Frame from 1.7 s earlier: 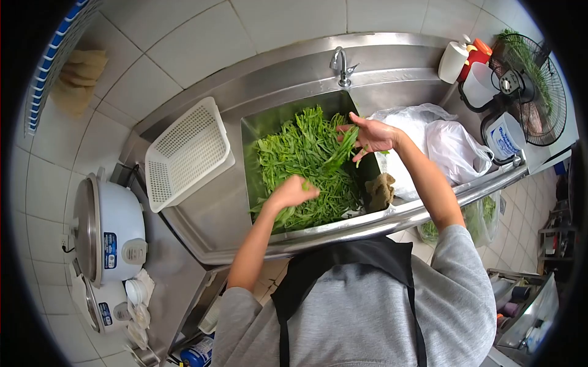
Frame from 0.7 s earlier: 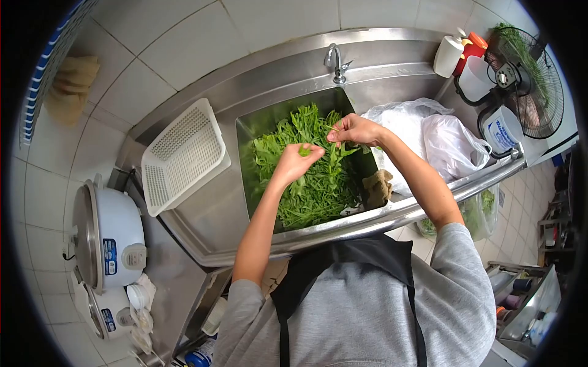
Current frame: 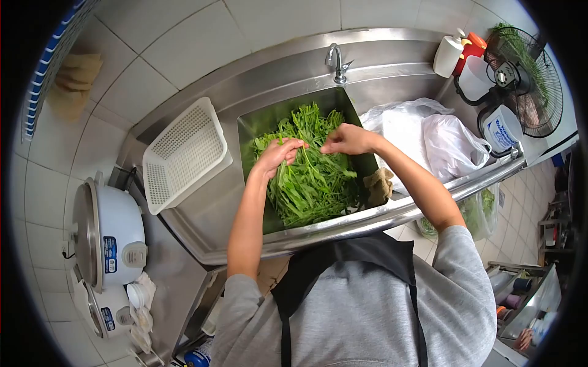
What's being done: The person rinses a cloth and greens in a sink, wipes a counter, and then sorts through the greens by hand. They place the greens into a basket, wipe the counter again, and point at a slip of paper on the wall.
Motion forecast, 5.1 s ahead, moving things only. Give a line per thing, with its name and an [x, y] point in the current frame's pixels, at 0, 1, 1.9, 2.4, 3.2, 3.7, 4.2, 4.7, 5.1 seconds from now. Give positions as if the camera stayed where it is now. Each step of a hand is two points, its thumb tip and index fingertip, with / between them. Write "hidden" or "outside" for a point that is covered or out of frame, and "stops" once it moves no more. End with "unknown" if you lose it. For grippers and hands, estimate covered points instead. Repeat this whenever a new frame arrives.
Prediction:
bunch of leafy greens: [303, 167] [311, 163] [313, 142] [306, 155] [315, 102] [315, 129] [316, 118] [303, 119] [313, 113]
left hand: [303, 142]/[306, 148] [317, 146]/[319, 148] [323, 139]/[315, 140] [306, 135]/[309, 148] [334, 81]/[326, 93] [329, 101]/[309, 98] [305, 90]/[301, 93] [297, 103]/[291, 107] [306, 88]/[300, 88]
right hand: [327, 159]/[334, 156] [316, 130]/[313, 125] [322, 119]/[325, 122] [336, 172]/[337, 168] [352, 76]/[350, 72] [317, 115]/[315, 108] [314, 109]/[320, 109] [332, 114]/[327, 111] [320, 103]/[318, 102]

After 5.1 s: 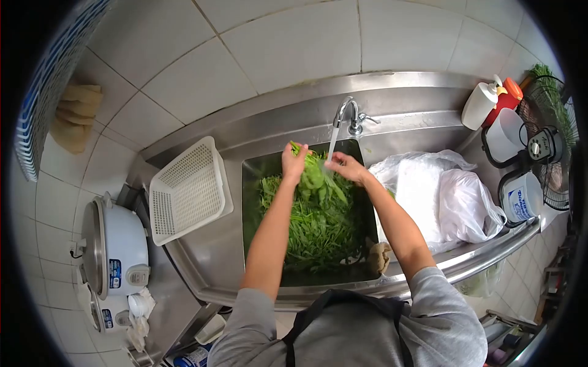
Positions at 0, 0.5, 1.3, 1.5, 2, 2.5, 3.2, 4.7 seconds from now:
bunch of leafy greens: [317, 176] [315, 178] [339, 183] [342, 186] [306, 210] [310, 259] [306, 208] [204, 151]
white perforated plastic basket: [187, 191] [187, 191] [187, 191] [187, 191] [187, 191] [187, 191] [187, 191] [196, 216]
left hand: [312, 147]/[306, 145] [311, 176]/[316, 175] [337, 163]/[328, 162] [354, 169]/[349, 165] [307, 195]/[303, 194] [312, 250]/[310, 250] [294, 200]/[293, 201] [223, 220]/[219, 216]
right hand: [327, 165]/[325, 160] [318, 183]/[313, 175] [352, 134]/[352, 135] [381, 116]/[380, 116] [370, 134]/[369, 127] [376, 201]/[376, 200] [300, 237]/[302, 204] [191, 178]/[180, 176]

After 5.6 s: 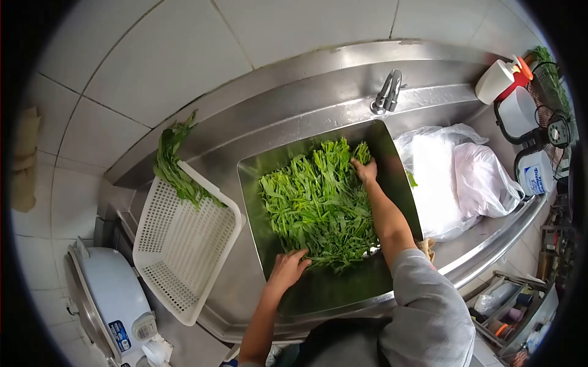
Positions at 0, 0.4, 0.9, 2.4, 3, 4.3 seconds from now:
bunch of leafy green stalks: [361, 154] [342, 162] [339, 165] [389, 190] [406, 216] hidden
left hand: [309, 261]/[305, 250] [321, 261]/[316, 249] [329, 279]/[321, 275] [366, 216]/[361, 211] [375, 229]/[371, 219] [381, 183]/[374, 174]
right hand: [352, 158]/[371, 154] [347, 185]/[359, 171] [346, 186]/[350, 173] [371, 182]/[375, 154] [391, 234]/[392, 212] [416, 110]/[413, 103]

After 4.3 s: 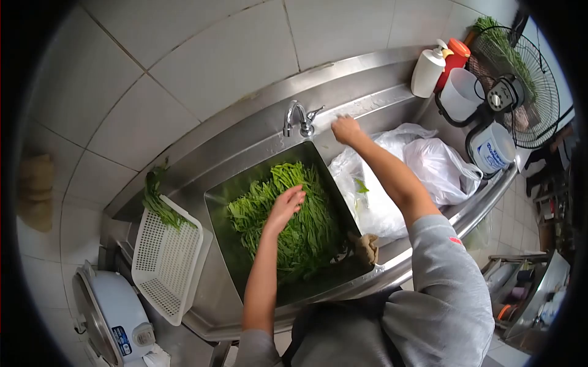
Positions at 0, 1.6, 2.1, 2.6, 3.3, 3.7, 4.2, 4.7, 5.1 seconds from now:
left hand: [301, 192]/[301, 187] [308, 177]/[310, 171] [340, 203]/[324, 188] [496, 218]/[490, 201] [515, 245]/[513, 237] [540, 242]/[537, 238] [560, 233]/[558, 233] [524, 201]/[521, 200] [541, 204]/[539, 203]
right hand: [335, 125]/[333, 119] [315, 159]/[310, 174] [298, 208]/[297, 196] [513, 224]/[514, 211] [501, 286]/[499, 286] [544, 241]/[539, 239] [563, 230]/[559, 229] [557, 227]/[555, 225] [558, 227]/[554, 228]

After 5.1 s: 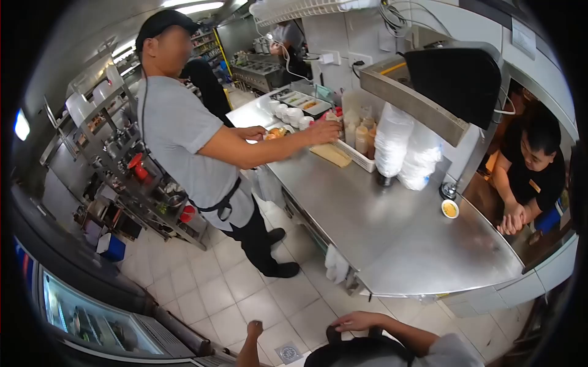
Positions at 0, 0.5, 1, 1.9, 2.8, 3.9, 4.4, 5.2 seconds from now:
left hand: [265, 324]/[265, 325] [332, 325]/[331, 325] [339, 335]/[337, 339] [358, 335]/[355, 337] outside [489, 342]/[490, 340] [495, 316]/[494, 310] [332, 365]/[327, 362]
right hand: [339, 332]/[334, 326] [395, 340]/[398, 341] [423, 349]/[423, 348] [429, 355]/[430, 355] [421, 360]/[421, 356] [489, 329]/[485, 332] [468, 330]/[463, 327] [370, 224]/[363, 209]

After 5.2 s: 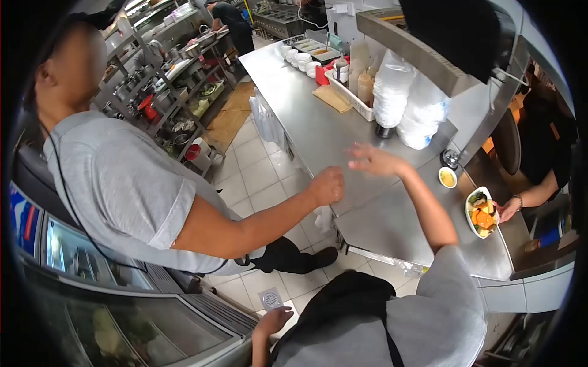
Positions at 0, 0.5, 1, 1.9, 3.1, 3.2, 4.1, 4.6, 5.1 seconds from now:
tan wiping cloth: [332, 98] [315, 92] [286, 87] [348, 216] [351, 149] [330, 121] [342, 125] stops
left hand: [293, 313]/[291, 309] [265, 252]/[268, 254] [254, 226]/[257, 229] [339, 228]/[354, 218] [250, 158]/[259, 159] [244, 156]/[252, 158] [331, 96]/[327, 92] [404, 173]/[405, 165] [493, 326]/[498, 324]
right hand: [351, 165]/[348, 151] [300, 93]/[308, 92] [283, 91]/[286, 91] [350, 224]/[352, 217] [311, 139]/[327, 128] [296, 115]/[308, 106] [340, 134]/[341, 131] [426, 335]/[424, 332] [455, 364]/[459, 360]

